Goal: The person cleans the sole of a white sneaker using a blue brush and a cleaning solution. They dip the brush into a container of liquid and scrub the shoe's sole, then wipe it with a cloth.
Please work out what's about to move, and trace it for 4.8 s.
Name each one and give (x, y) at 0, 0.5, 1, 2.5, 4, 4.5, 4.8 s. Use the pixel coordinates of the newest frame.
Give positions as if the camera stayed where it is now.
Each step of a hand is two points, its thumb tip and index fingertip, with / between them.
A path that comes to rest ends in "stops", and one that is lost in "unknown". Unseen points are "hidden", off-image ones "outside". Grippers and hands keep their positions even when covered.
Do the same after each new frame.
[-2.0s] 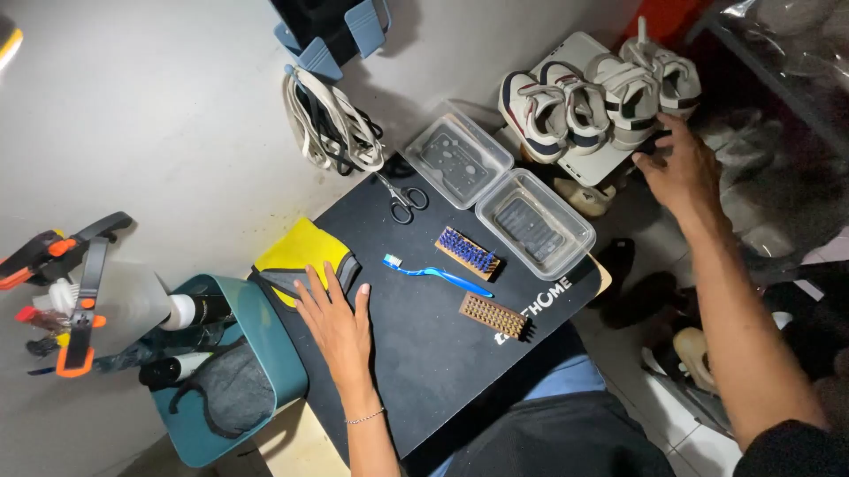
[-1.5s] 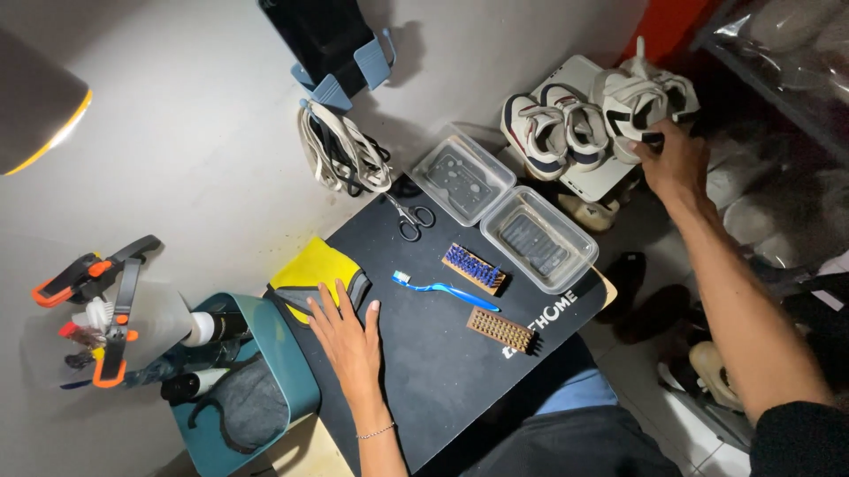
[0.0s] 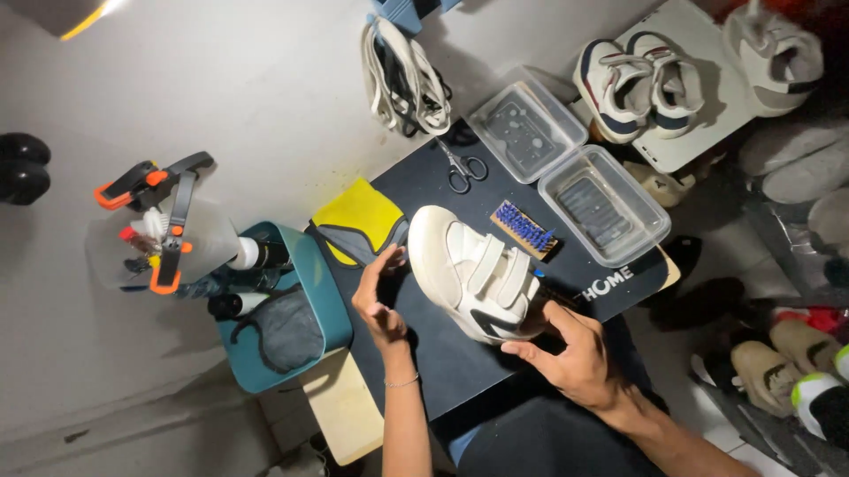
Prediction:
white velcro sneaker with black accent: (475, 276) (424, 296) (391, 291) (426, 299) (421, 278) (415, 293) (412, 313)
wooden brush with tan bristles: (547, 298) (547, 298) (547, 298) (446, 177) (432, 160) stops
left hand: (370, 313)/(397, 250) (401, 323)/(398, 261) (394, 335)/(360, 293) (429, 317)/(396, 304) (427, 302)/(366, 278) (438, 323)/(375, 321) (439, 344)/(374, 345)
right hand: (506, 345)/(547, 341) (477, 342)/(489, 336) (466, 364)/(451, 317) (441, 197)/(460, 179) (529, 283)/(539, 288) (521, 288)/(530, 285) (548, 283)/(552, 280)

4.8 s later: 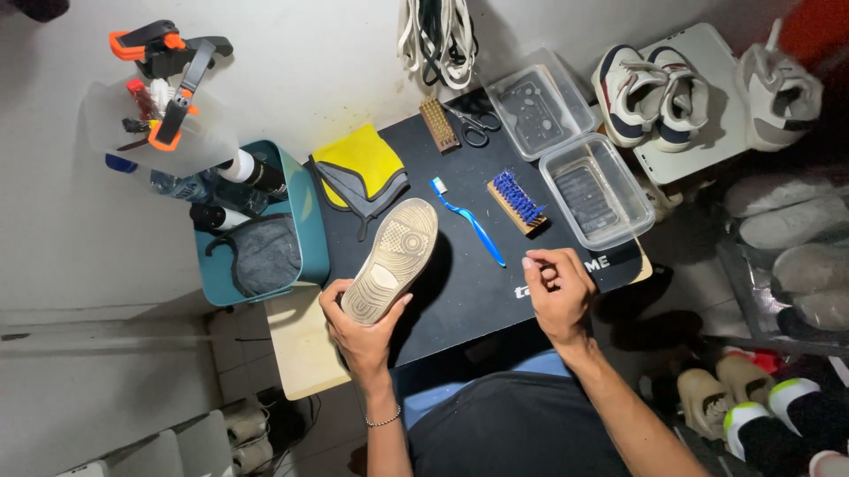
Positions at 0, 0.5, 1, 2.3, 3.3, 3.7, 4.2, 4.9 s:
clear plastic tub with rounded rim: (596, 191) (591, 192) (578, 205) stops
clear rectangular plastic tub: (540, 106) (540, 106) (540, 106) (601, 74) (588, 77) (585, 79) (553, 99) (545, 101)
right hand: (527, 259)/(531, 256) (572, 242)/(656, 198) (621, 235)/(630, 189) (639, 68)/(648, 77) (628, 65)/(641, 77) (620, 65)/(634, 76) (583, 93)/(584, 107) (606, 217)/(612, 184)

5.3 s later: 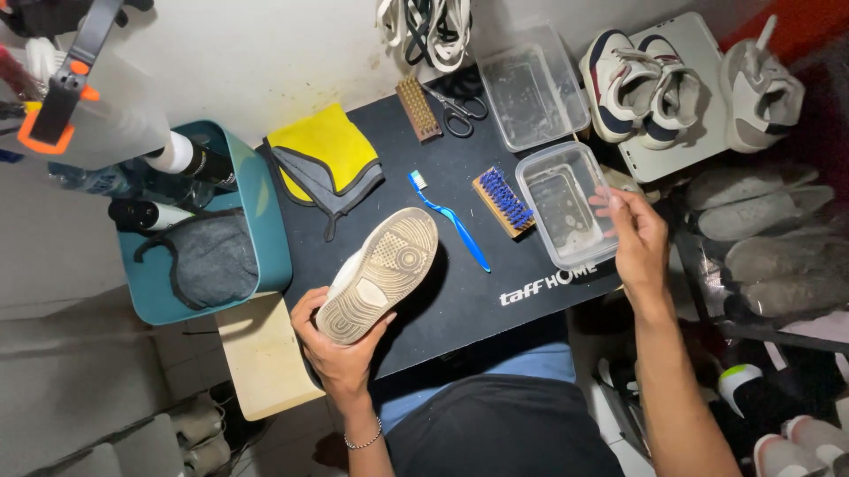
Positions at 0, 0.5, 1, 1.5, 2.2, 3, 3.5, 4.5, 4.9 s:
white velcro sneaker with black accent: (378, 274) (377, 272) (382, 272) (384, 272) (386, 272) (380, 267) (379, 266) (386, 255) (379, 255)
wooden brush with blue bristles: (504, 201) (504, 201) (504, 201) (504, 201) (497, 187) (570, 52) (545, 63) (470, 188) (416, 269)
left hand: (392, 312)/(322, 299) (393, 309)/(325, 300) (392, 310)/(325, 297) (388, 312)/(323, 291) (392, 310)/(327, 290) (387, 306)/(319, 286) (392, 306)/(323, 287) (412, 290)/(350, 265) (407, 291)/(358, 261)
right hand: (616, 198)/(599, 189) (638, 192)/(616, 191) (688, 203)/(621, 186) (578, 232)/(604, 210) (488, 187)/(491, 168) (567, 70)/(577, 66) (543, 84)/(565, 58) (470, 195)/(465, 144) (404, 280)/(407, 228)

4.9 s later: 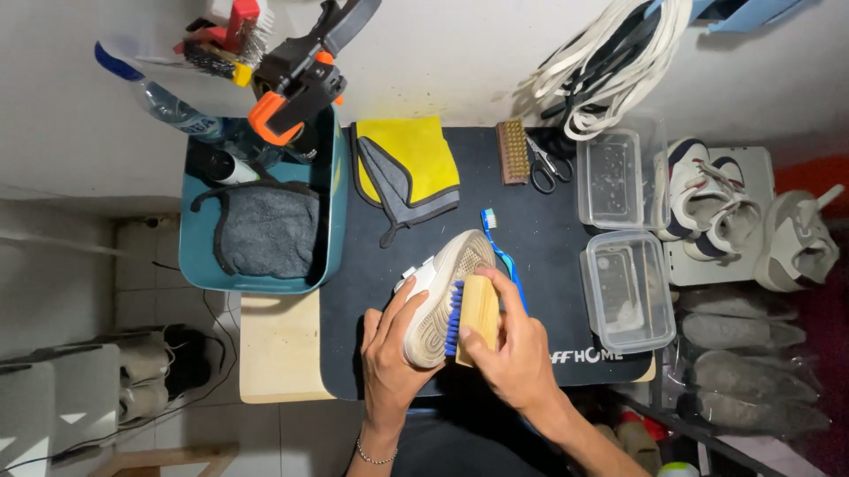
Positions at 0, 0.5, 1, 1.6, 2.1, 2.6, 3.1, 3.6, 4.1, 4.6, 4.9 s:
white velcro sneaker with black accent: (444, 295) (443, 304) (438, 303) (435, 301) (434, 294) (434, 317) (436, 318) (442, 322) stops
wooden brush with blue bristles: (472, 319) (491, 247) (488, 246) (464, 271) (445, 331) (517, 263) (502, 259) (662, 166) (669, 159) (615, 212) (481, 266)
left hand: (460, 339)/(423, 295) (457, 343)/(427, 302) (457, 344)/(427, 303) (458, 346)/(422, 300) (444, 337)/(411, 293) (443, 364)/(407, 318) (445, 363)/(411, 320) (448, 368)/(416, 323) (451, 369)/(418, 324) (449, 368)/(414, 322) (450, 366)/(420, 329)
right hand: (466, 331)/(477, 278) (491, 255)/(495, 215) (485, 246)/(510, 218) (461, 273)/(489, 239) (436, 339)/(462, 293) (518, 262)/(534, 231) (505, 256)/(515, 236) (665, 164)/(700, 119) (666, 153)/(716, 119) (640, 208)/(647, 176) (493, 259)/(501, 237)

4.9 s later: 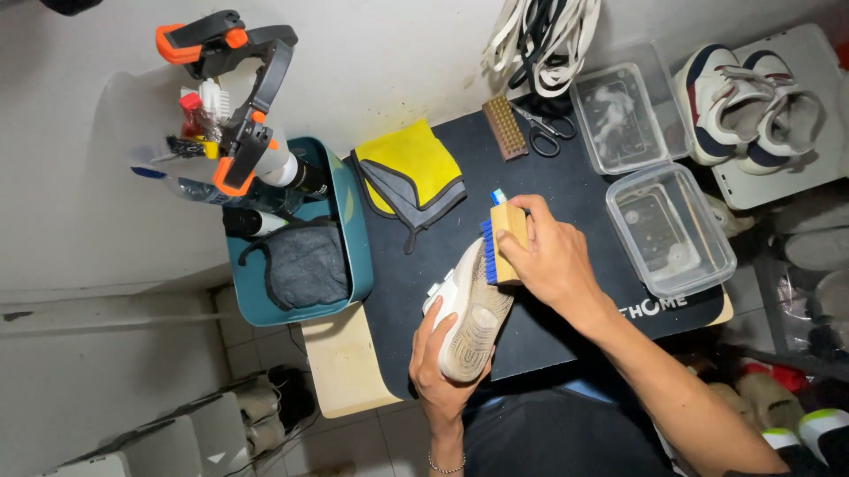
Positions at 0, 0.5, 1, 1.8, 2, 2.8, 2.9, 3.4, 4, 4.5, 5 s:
white velcro sneaker with black accent: (474, 310) (475, 310) (465, 311) (468, 308) (469, 306) (467, 307) (466, 308) (463, 309) (462, 307) (462, 304) (442, 319)
wooden brush with blue bristles: (503, 245) (502, 214) (480, 268) (525, 251) (521, 244) (495, 322) (486, 331) (493, 285) (491, 273) (513, 265) (614, 292)
left hand: (492, 347)/(453, 318) (489, 349)/(451, 315) (487, 348)/(446, 313) (482, 353)/(445, 316) (485, 350)/(445, 313) (490, 352)/(447, 315) (489, 352)/(446, 316) (496, 341)/(452, 310) (495, 342)/(448, 307) (487, 350)/(442, 306) (427, 366)/(415, 315)
right hand: (507, 235)/(513, 212) (499, 204)/(504, 181) (480, 256)/(482, 234) (525, 242)/(526, 218) (523, 232)/(521, 215) (482, 318)/(482, 276) (468, 335)/(471, 287) (479, 287)/(481, 244) (476, 269)/(486, 235) (499, 263)/(504, 229) (614, 288)/(622, 242)

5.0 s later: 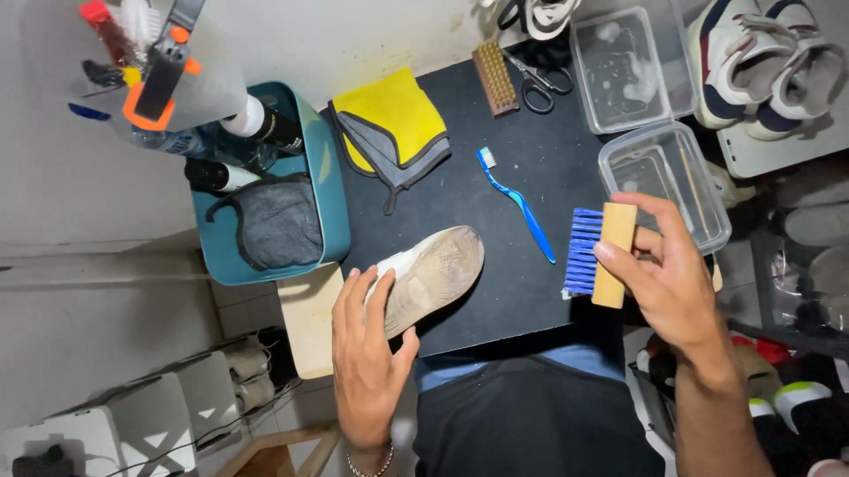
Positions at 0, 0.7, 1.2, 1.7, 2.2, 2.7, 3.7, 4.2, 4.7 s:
white velcro sneaker with black accent: (419, 280) (437, 279) (439, 276) (437, 275) (436, 275) (423, 284) stops
wooden brush with blue bristles: (601, 254) (752, 181) (669, 186) (657, 191) (667, 180) (661, 193) (513, 295) (512, 285) (500, 236)
left hand: (403, 328)/(390, 275) (436, 323)/(413, 268) (439, 319)/(415, 265) (436, 316)/(422, 259) (439, 317)/(424, 259) (455, 296)/(442, 239) (471, 311)/(466, 242) stops
right hand: (601, 249)/(613, 202) (740, 174)/(810, 132) (649, 196)/(687, 144) (637, 204)/(668, 151) (641, 192)/(684, 139) (640, 208)/(672, 155) (513, 290)/(520, 254) (509, 278)/(516, 241) (496, 233)/(498, 185)

